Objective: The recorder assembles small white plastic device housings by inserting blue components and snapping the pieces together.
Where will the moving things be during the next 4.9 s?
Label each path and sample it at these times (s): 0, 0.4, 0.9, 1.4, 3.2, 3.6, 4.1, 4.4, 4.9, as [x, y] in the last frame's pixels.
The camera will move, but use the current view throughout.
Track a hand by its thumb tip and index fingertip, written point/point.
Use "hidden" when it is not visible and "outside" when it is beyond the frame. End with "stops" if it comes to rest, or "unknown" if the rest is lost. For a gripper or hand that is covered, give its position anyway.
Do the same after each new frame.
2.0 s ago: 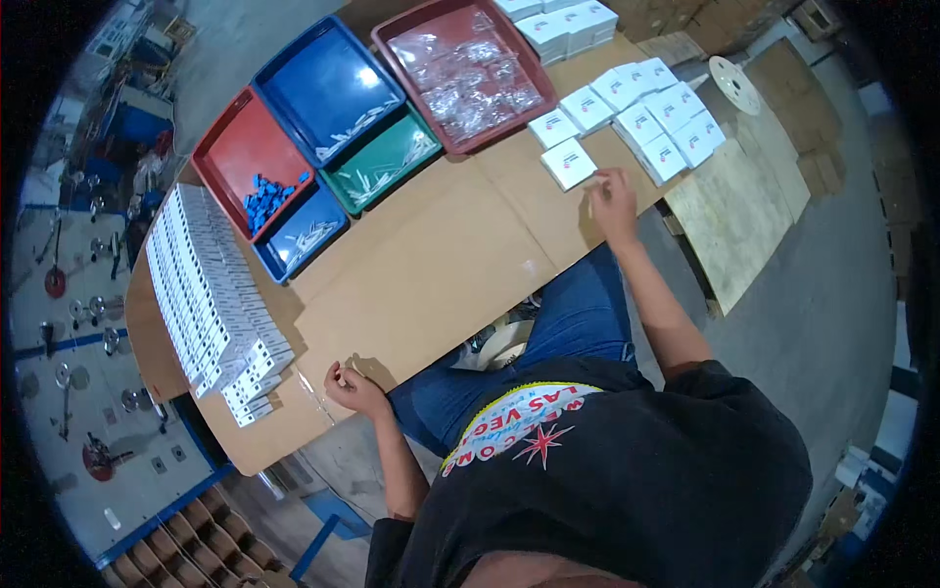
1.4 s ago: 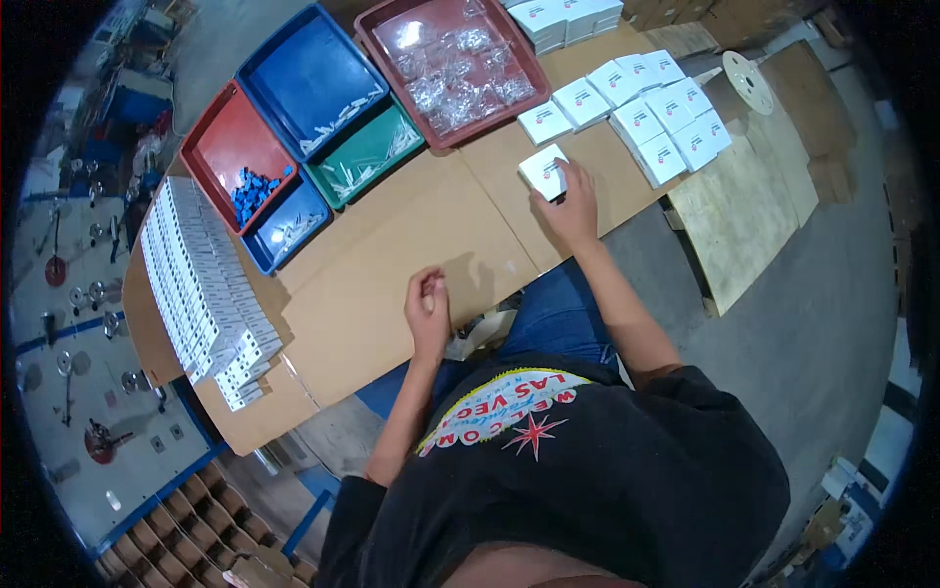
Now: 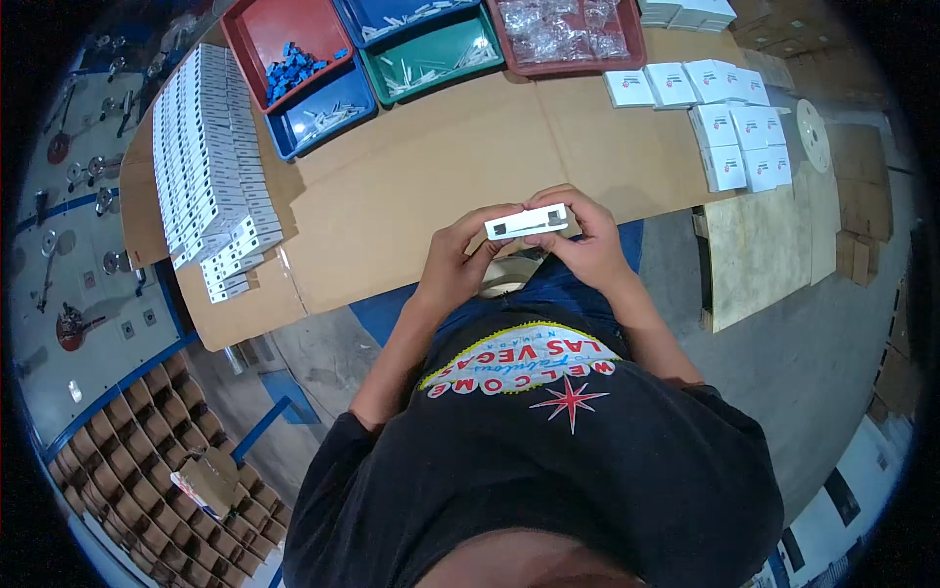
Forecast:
white plastic housing base: [526, 225] [525, 233] [501, 200] [491, 205] [480, 275] [481, 296] [470, 275] [461, 280] [469, 282]
white plastic housing cover: [526, 216] [525, 224] [509, 200] [500, 204] [488, 274] [490, 294] [478, 267] [474, 273] [481, 275]
left hand: [500, 241]/[516, 210] [496, 247]/[516, 215] [512, 236]/[496, 184] [507, 231]/[493, 163] [439, 218]/[478, 207] [451, 232]/[480, 233] [440, 239]/[477, 232] [429, 230]/[488, 230] [431, 228]/[480, 227]
right hand: [530, 242]/[533, 207] [531, 242]/[532, 215] [536, 187]/[530, 180] [509, 201]/[512, 188] [437, 244]/[454, 237] [442, 258]/[455, 254] [446, 263]/[455, 256] [452, 250]/[460, 235] [454, 241]/[461, 237]

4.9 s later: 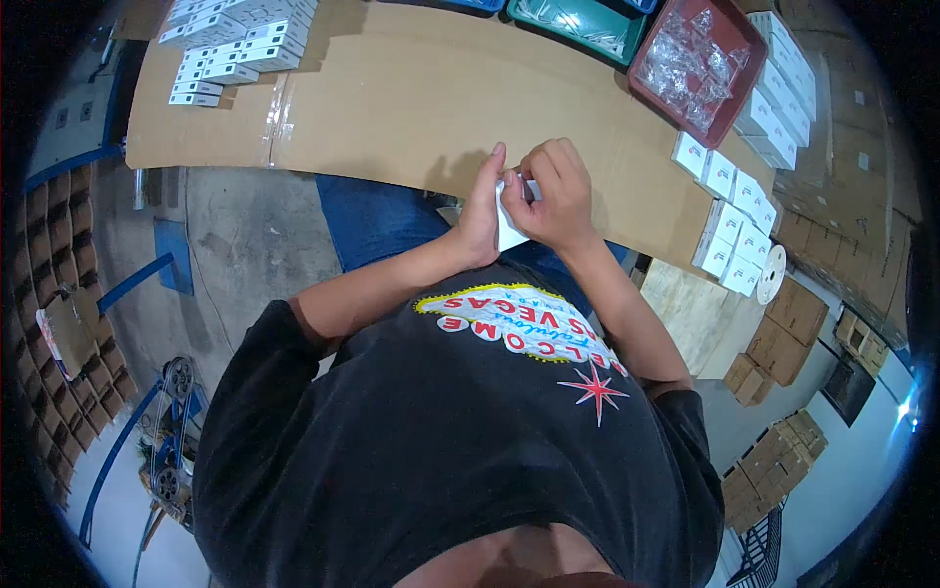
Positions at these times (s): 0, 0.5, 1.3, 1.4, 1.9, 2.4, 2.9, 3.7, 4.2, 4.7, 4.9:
white plastic housing base: [507, 219] [503, 216] [518, 176] [518, 172] [512, 174] [494, 140] [499, 124] stops
white plastic housing cover: [513, 219] [512, 214] [532, 175] [538, 173] [565, 176] [567, 161] [572, 147] stops
left hand: [489, 147]/[531, 176] [486, 143]/[538, 176] [494, 125]/[548, 142] [500, 125]/[544, 137] [513, 199]/[518, 127] [484, 175]/[485, 110] [484, 157]/[473, 89] [475, 152]/[452, 88] [467, 144]/[449, 96] stops
right hand: [514, 173]/[529, 175] [505, 177]/[527, 173] [511, 194]/[554, 140] [513, 194]/[556, 137] [549, 196]/[576, 135] [556, 183]/[592, 137] [559, 176]/[594, 128] [564, 163]/[593, 127] [697, 103]/[703, 101] [696, 91]/[714, 96] [696, 93]/[705, 97]

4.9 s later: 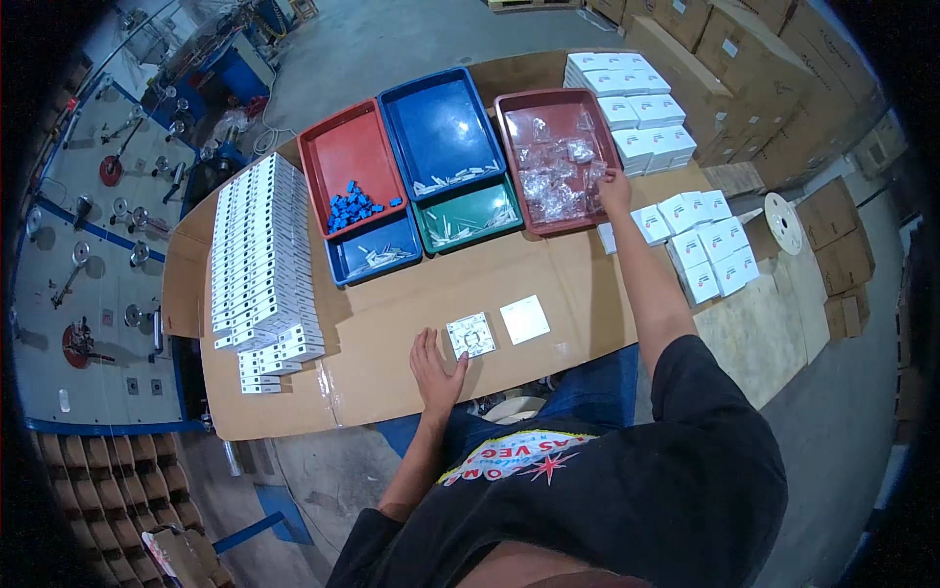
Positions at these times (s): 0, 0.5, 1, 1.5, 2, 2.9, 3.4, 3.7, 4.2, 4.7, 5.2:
small clear plastic bag of screws: [601, 176] [526, 309] [506, 350] [510, 348] [511, 350] [501, 352] [501, 356] [502, 353] [487, 352] [477, 352] [446, 346]
left hand: [465, 356]/[434, 332] [498, 342]/[486, 327] [501, 348]/[501, 346] [500, 343]/[501, 343] [501, 343]/[502, 342] [494, 344]/[496, 344] [497, 347]/[501, 351] [497, 348]/[501, 356] [496, 348]/[495, 342] [491, 357]/[488, 342] [460, 345]/[445, 335]
right hand: [593, 178]/[602, 172] [530, 320]/[527, 316] [511, 340]/[508, 339] [510, 341]/[508, 340] [513, 340]/[512, 343] [506, 345]/[508, 341] [509, 353]/[511, 349] [509, 352]/[513, 350] [504, 350]/[503, 347] [493, 348]/[491, 344] [481, 229]/[473, 225]

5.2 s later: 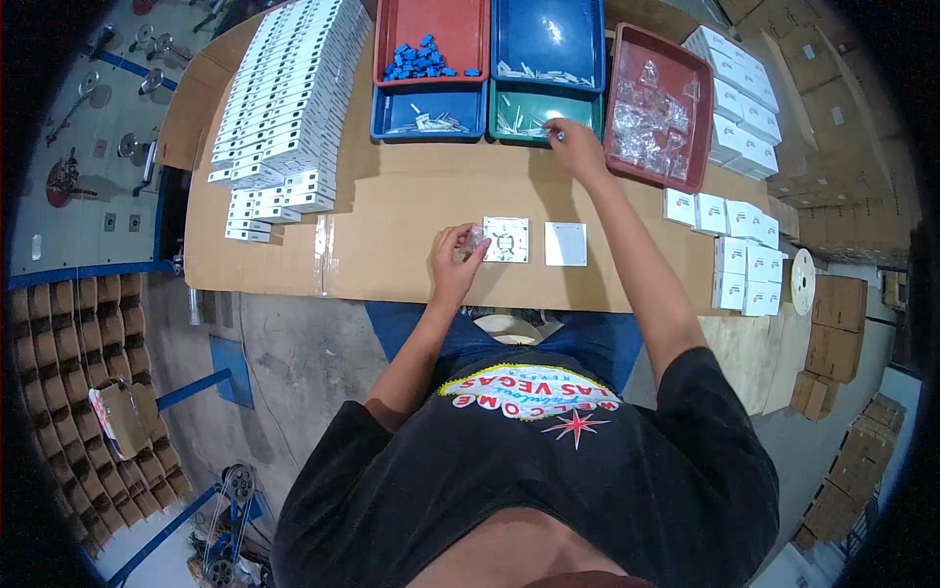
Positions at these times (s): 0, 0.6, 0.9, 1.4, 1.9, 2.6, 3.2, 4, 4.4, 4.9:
small clear plastic bag of screws: [473, 240] [478, 244] [480, 241] [482, 237] [483, 238] [490, 244] [493, 245] [484, 243] stops
small white plastic sleeve: hidden hidden hidden [546, 117] [545, 146] [503, 241] hidden hidden hidden hidden
right hand: [552, 135]/[544, 127] [543, 129]/[536, 126] [543, 123]/[540, 121] [546, 120]/[547, 116] [545, 150]/[542, 145] [504, 241]/[500, 238] [498, 241]/[500, 248] [514, 203]/[511, 199] [542, 69]/[544, 67] [543, 72]/[545, 69]

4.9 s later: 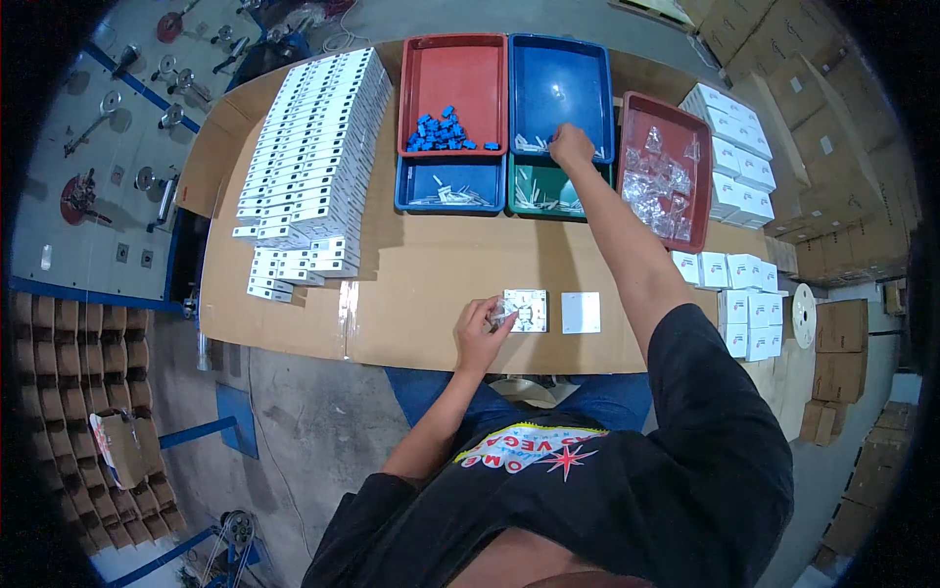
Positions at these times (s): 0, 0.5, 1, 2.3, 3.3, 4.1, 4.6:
small white plastic sleeve: [551, 144] [560, 152] [533, 286] [513, 300] hidden hidden hidden
small white plastic sleeve: hidden hidden hidden hidden [448, 187] [477, 191] [526, 278]
right hand: [555, 143]/[557, 139] [560, 152]/[565, 151] [538, 290]/[540, 284] [518, 304]/[517, 303] [451, 190]/[450, 183] [474, 192]/[477, 184] [525, 283]/[526, 276]

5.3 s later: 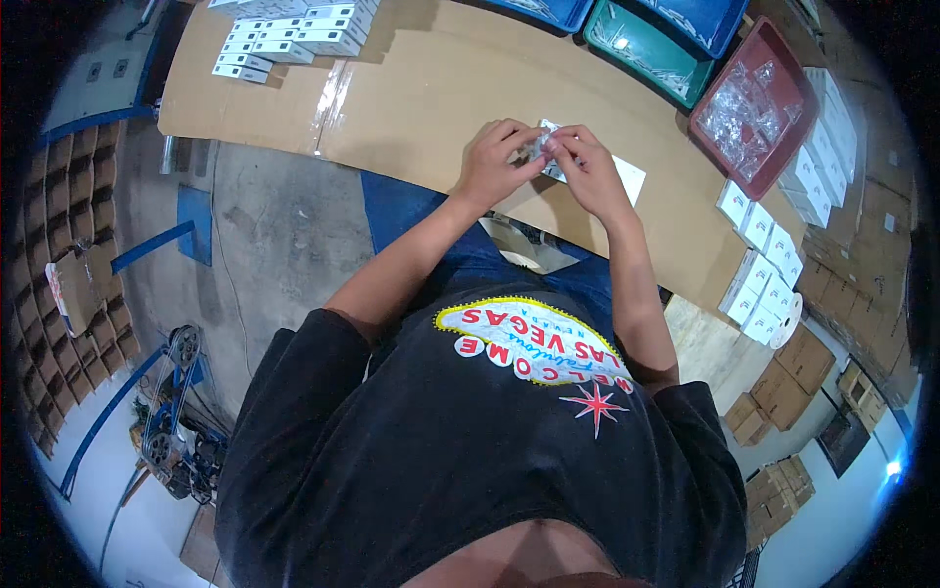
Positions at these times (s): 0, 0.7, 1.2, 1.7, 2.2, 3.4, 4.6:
small white plastic sleeve: hidden hidden [623, 46] [640, 47] [566, 128] [548, 143] hidden
right hand: [553, 146]/[548, 145] [591, 110]/[588, 108] [619, 48]/[623, 51] [638, 43]/[642, 48] [568, 137]/[567, 128] [556, 148]/[557, 149] [570, 129]/[568, 119]

